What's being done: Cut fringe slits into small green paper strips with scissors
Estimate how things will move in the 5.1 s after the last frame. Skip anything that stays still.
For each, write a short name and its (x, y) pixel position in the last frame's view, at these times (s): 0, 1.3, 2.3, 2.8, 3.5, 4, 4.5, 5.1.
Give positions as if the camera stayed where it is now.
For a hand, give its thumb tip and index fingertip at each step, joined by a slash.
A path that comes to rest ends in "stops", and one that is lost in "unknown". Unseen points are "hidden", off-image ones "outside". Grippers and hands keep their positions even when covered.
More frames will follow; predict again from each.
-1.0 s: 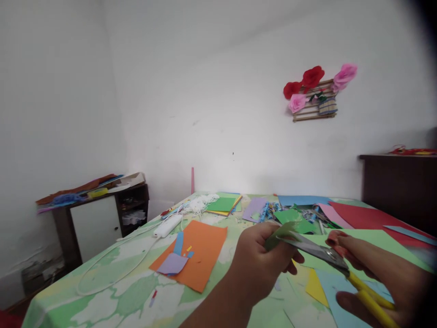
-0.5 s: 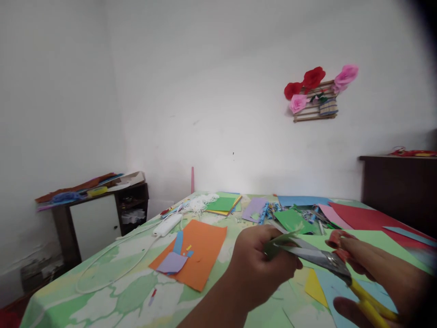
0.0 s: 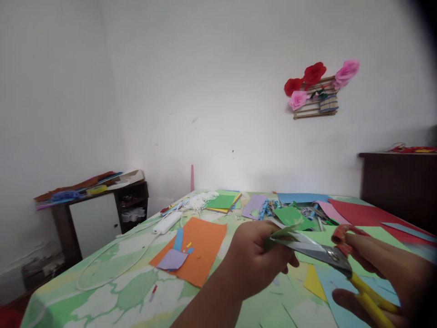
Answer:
yellow-handled scissors: (338, 261) (342, 257) (323, 262) (317, 265) (331, 269) (341, 281) (341, 284) (334, 283)
small green fringed paper strip: (282, 233) (273, 220) (275, 228) (274, 230) (297, 237) (307, 245) (304, 243) (297, 241)
left hand: (287, 248)/(295, 261) (284, 231)/(285, 247) (272, 243)/(273, 265) (267, 249)/(261, 262) (296, 252)/(300, 260) (306, 260)/(307, 271) (313, 258)/(306, 272) (305, 254)/(301, 259)
right hand: (323, 268)/(321, 225) (331, 274)/(321, 239) (321, 281)/(304, 236) (307, 288)/(293, 240) (322, 286)/(324, 262) (327, 299)/(333, 279) (328, 302)/(331, 285) (324, 298)/(324, 278)

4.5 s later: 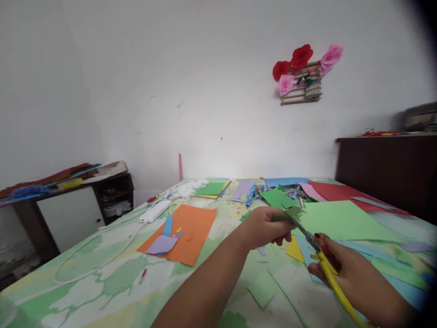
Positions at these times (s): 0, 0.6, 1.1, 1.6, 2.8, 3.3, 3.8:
left hand: (295, 226)/(289, 238) (288, 224)/(285, 229) (290, 226)/(288, 231) (292, 226)/(287, 239) (291, 225)/(290, 237) (290, 227)/(290, 239) (294, 223)/(291, 232)

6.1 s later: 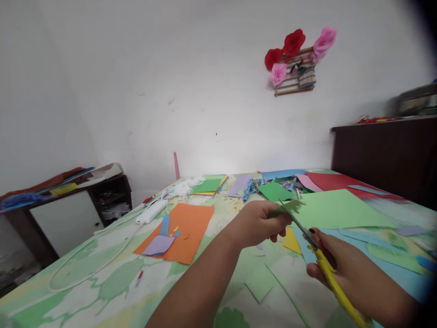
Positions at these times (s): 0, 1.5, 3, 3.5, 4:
right hand: (306, 262)/(306, 251) (309, 263)/(310, 249) (310, 265)/(300, 243) unknown

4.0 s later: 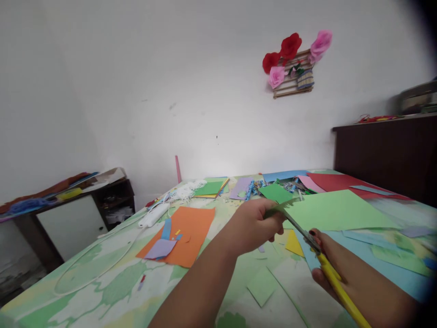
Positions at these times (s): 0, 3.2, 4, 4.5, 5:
yellow-handled scissors: (317, 250) (322, 242) (313, 252) (313, 255) (316, 254)
small green fringed paper strip: (279, 209) (301, 200) (291, 208) stops
left hand: (281, 221)/(279, 232) (302, 217)/(295, 224) (287, 224)/(289, 228) (284, 224)/(286, 233) (292, 217)/(288, 236)
right hand: (310, 266)/(303, 239) (306, 252)/(301, 247) (303, 270)/(294, 244) (296, 267)/(293, 242) (296, 264)/(301, 240)

